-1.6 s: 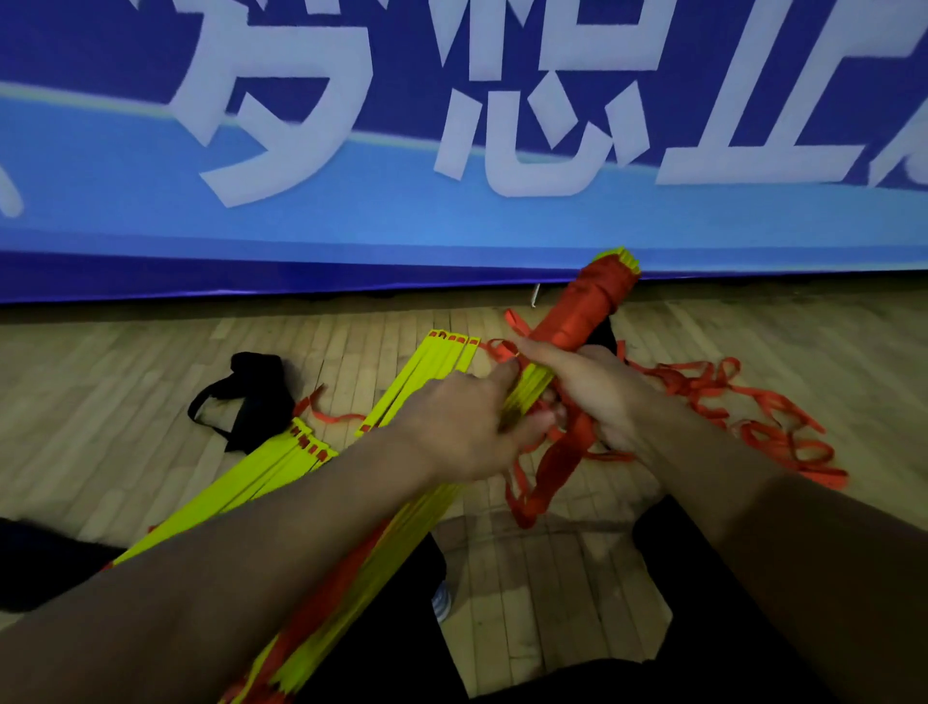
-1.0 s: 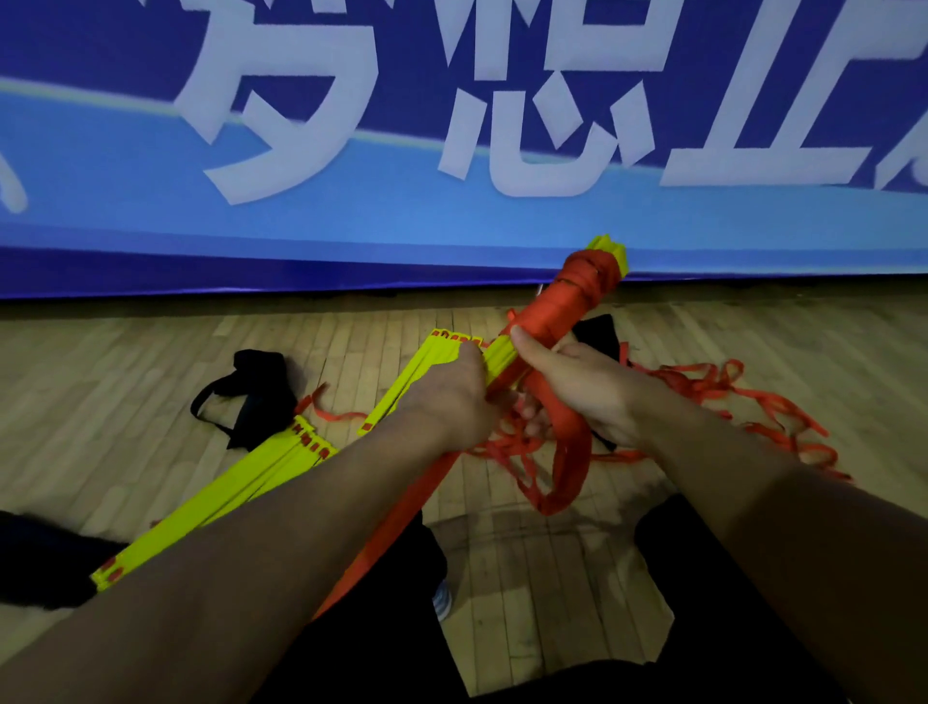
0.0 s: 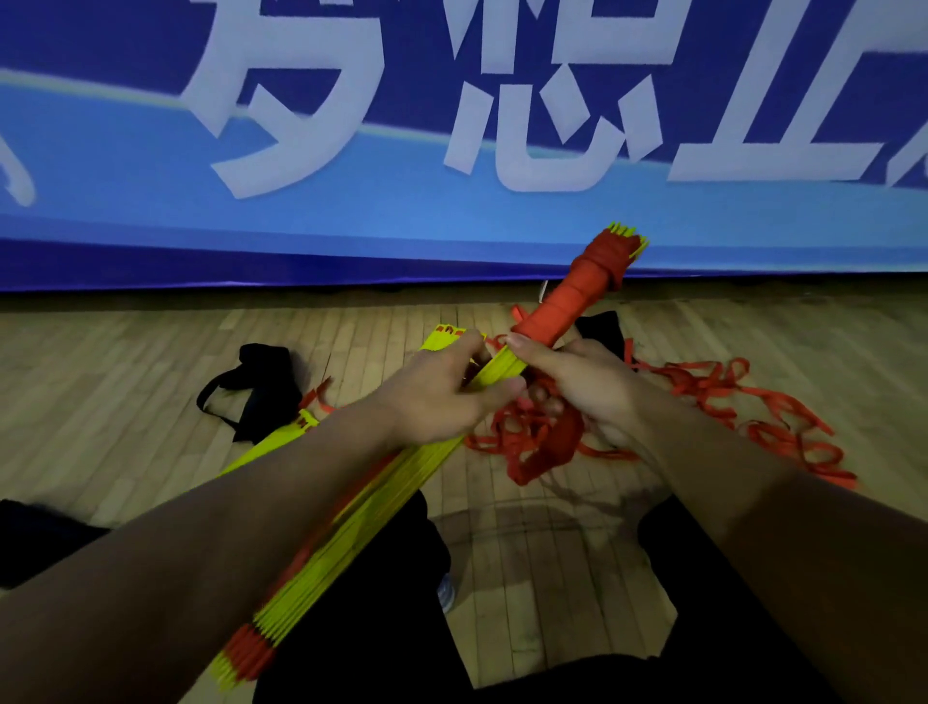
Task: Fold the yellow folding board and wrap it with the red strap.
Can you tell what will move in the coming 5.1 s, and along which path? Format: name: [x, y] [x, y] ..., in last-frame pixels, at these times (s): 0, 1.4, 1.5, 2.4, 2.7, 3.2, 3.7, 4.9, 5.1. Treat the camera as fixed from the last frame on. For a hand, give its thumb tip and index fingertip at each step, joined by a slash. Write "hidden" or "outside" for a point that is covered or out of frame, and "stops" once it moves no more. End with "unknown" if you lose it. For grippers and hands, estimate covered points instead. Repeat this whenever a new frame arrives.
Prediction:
yellow folding slat bundle: [442, 433] [474, 424] [472, 428] [476, 405] [495, 388] [483, 397] [488, 385] [511, 391] [514, 382]
left hand: [534, 380]/[498, 369] [538, 423]/[482, 387] [548, 403]/[501, 386] [523, 412]/[530, 412] [503, 410]/[474, 364] [512, 411]/[519, 401] [513, 399]/[491, 387] [517, 417]/[500, 370] [521, 406]/[500, 387]
right hand: [505, 334]/[507, 362] [513, 338]/[513, 371] [519, 345]/[517, 382] [506, 340]/[503, 380] [499, 320]/[493, 384] [512, 347]/[505, 383] [528, 322]/[518, 385] [509, 347]/[513, 386] [517, 347]/[516, 381]

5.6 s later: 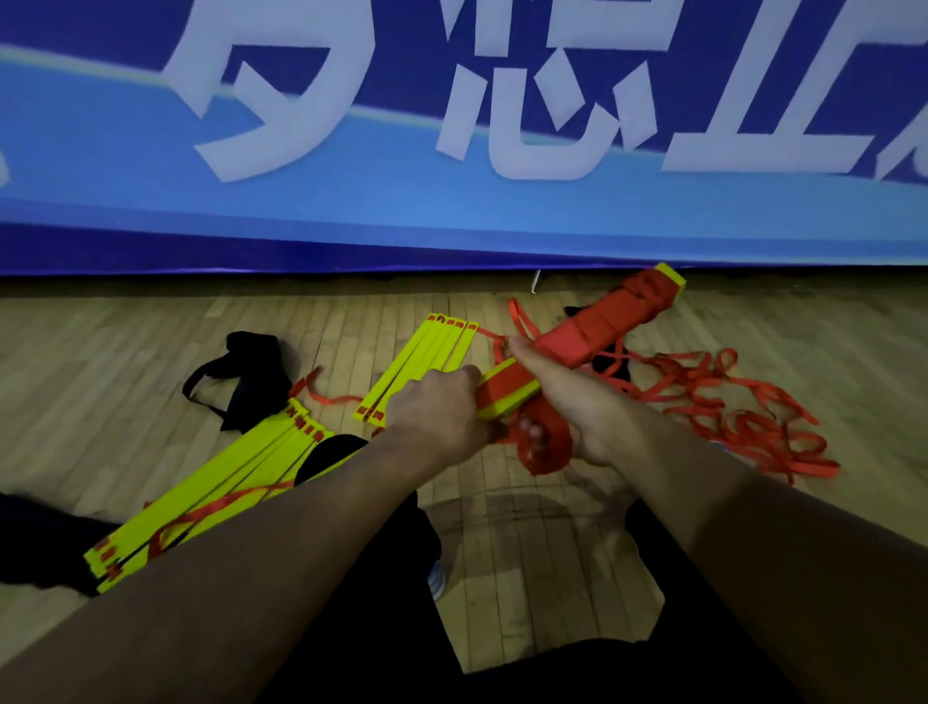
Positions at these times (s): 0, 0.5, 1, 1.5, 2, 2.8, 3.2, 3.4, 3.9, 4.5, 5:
yellow folding slat bundle: [508, 388] [505, 392] [511, 381] [509, 370] [507, 370] [495, 372] [497, 369] [508, 362] [522, 352] [536, 392] [521, 384]
red strap: [545, 435] [540, 432] [535, 432] [544, 424] [523, 425] [528, 430] [529, 423] [538, 422] [529, 413] [540, 453] [537, 440]
left hand: [514, 422]/[474, 383] [515, 437]/[512, 445] [514, 419]/[475, 394] [477, 417]/[459, 377] [504, 397]/[498, 422] [479, 440]/[472, 391] [490, 432]/[475, 376] [456, 427]/[444, 382] [513, 411]/[498, 412] [529, 424]/[508, 392] [489, 412]/[470, 375]
right hand: [504, 337]/[501, 392] [517, 346]/[519, 373] [510, 349]/[509, 369] [502, 327]/[495, 401] [504, 343]/[496, 377] [493, 345]/[498, 376] [504, 328]/[508, 369] [504, 329]/[495, 405] [511, 330]/[506, 354] [510, 371]/[503, 400] [502, 346]/[487, 400]

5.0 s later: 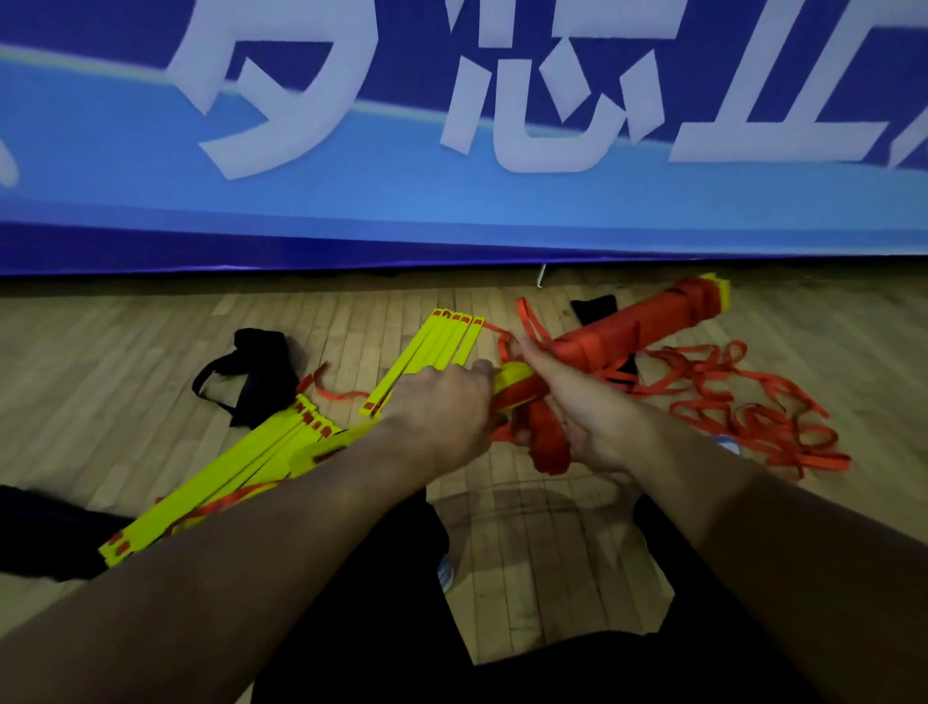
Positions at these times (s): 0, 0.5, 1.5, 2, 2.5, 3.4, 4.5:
yellow folding slat bundle: [529, 377] [541, 355] [549, 348] [548, 365] [524, 362] [516, 341] [436, 448]
red strap: [545, 433] [540, 420] [536, 426] [547, 429] [543, 427] [542, 443] [572, 462]
left hand: [497, 405]/[478, 368] [527, 388]/[524, 415] [539, 394]/[495, 384] [480, 408]/[487, 359] [513, 406]/[498, 407] [519, 379]/[523, 336] [506, 455]/[502, 363]
right hand: [510, 339]/[495, 393] [519, 328]/[502, 370] [520, 339]/[514, 352] [511, 336]/[500, 384] [503, 343]/[495, 393] [530, 347]/[520, 388] [515, 402]/[511, 426]

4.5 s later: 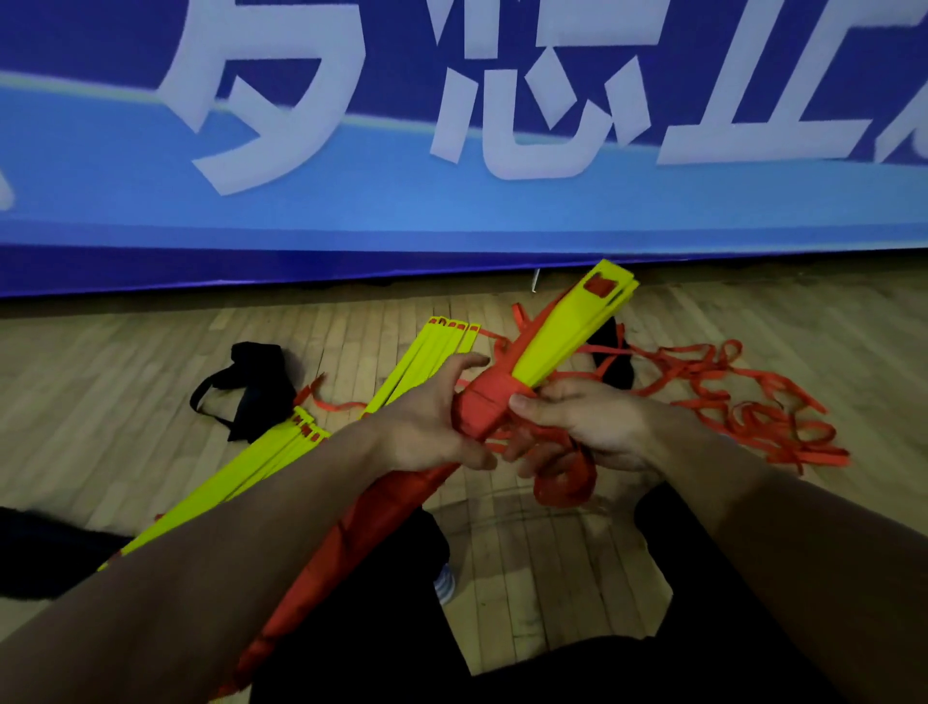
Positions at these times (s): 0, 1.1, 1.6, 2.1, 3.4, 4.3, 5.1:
yellow folding slat bundle: [428, 457] [423, 458] [422, 450] [444, 475] [420, 442] [398, 447] [428, 465]
red strap: [563, 467] [530, 450] [562, 464] [557, 469] [577, 338] [493, 434] [543, 476]
left hand: [497, 462]/[492, 370] [475, 440]/[457, 370] [489, 413]/[483, 404] [492, 481]/[477, 400] [466, 431]/[460, 363] [449, 432]/[440, 355] [517, 472]/[499, 440]
right hand: [504, 409]/[501, 433] [497, 404]/[494, 418] [498, 390]/[492, 381] [510, 387]/[523, 424] [664, 307]/[658, 285] [455, 379]/[456, 400] [500, 382]/[504, 405]

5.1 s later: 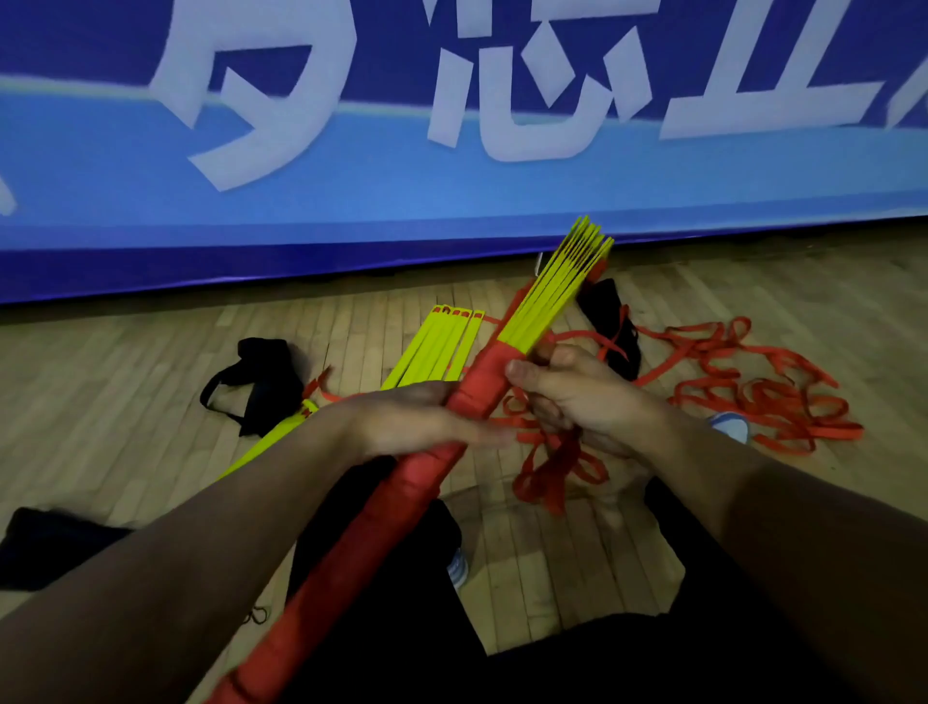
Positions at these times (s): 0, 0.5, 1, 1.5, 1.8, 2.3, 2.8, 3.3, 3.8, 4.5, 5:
yellow folding slat bundle: [435, 450] [430, 440] [422, 439] [438, 455] [437, 462] [431, 459] [431, 458] [428, 455] [431, 463] [438, 460] [442, 468]
red strap: [551, 457] [565, 439] [560, 436] [562, 441] [576, 450] [572, 441] [570, 435] [561, 437] [561, 432] [563, 433] [571, 427]
left hand: [525, 453]/[506, 422] [490, 427]/[475, 390] [476, 413]/[474, 332] [481, 443]/[487, 347] [501, 441]/[509, 339] [495, 444]/[510, 392] [497, 433]/[493, 357] [488, 436]/[490, 329] [522, 440]/[513, 379] [525, 447]/[522, 330] [526, 422]/[531, 363]
right hand: [504, 364]/[509, 387] [515, 363]/[515, 380] [511, 357]/[526, 386] [519, 358]/[528, 390] [541, 364]/[530, 370] [533, 362]/[534, 378] [528, 372]/[526, 381] [524, 362]/[527, 377] [530, 336]/[533, 355] [530, 354]/[535, 377] [546, 347]/[550, 366]

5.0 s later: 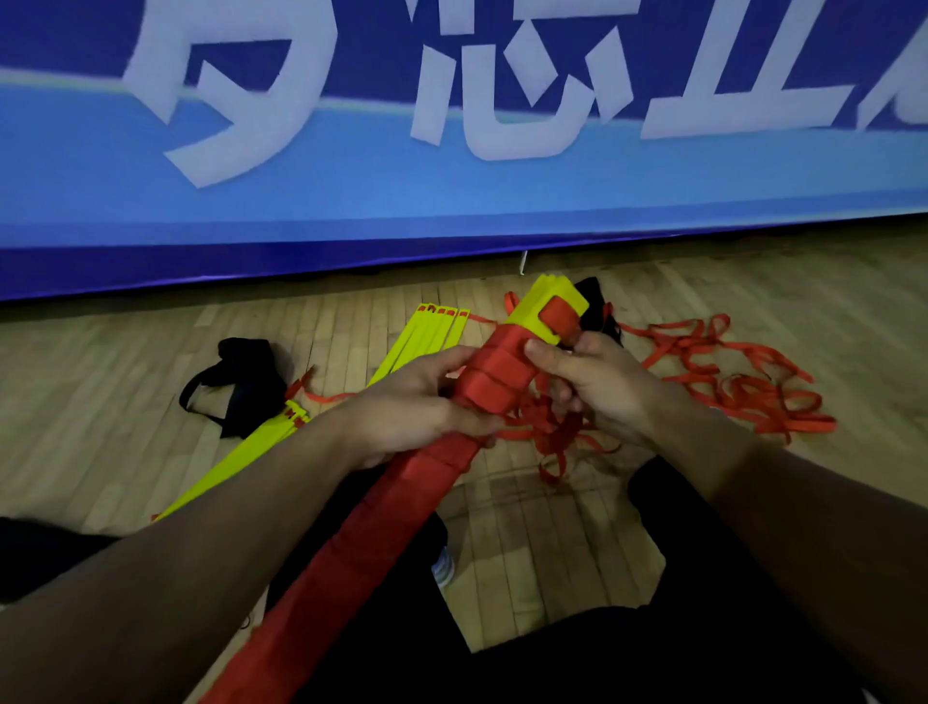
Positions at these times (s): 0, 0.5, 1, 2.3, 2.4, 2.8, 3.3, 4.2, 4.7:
yellow folding slat bundle: [423, 467] [403, 453] [404, 446] [401, 460] [411, 463] [400, 457] [388, 451] [402, 460] [410, 468]
red strap: [551, 424] [558, 421] [546, 426] [530, 411] [532, 420] [539, 410] [538, 418] [535, 427] [536, 425]
left hand: [507, 420]/[512, 361] [485, 428]/[502, 373] [468, 423]/[482, 322] [483, 418]/[467, 366] [494, 419]/[483, 377] [473, 423]/[468, 370] [458, 420]/[472, 326] [459, 452]/[462, 358] [471, 459]/[483, 323]
right hand: [526, 345]/[530, 364] [519, 352]/[518, 358] [514, 347]/[522, 370] [525, 301]/[517, 330] [530, 302]/[516, 330] [516, 323]/[518, 349] [515, 320]/[519, 349] [504, 322]/[496, 349] [525, 320]/[525, 368]

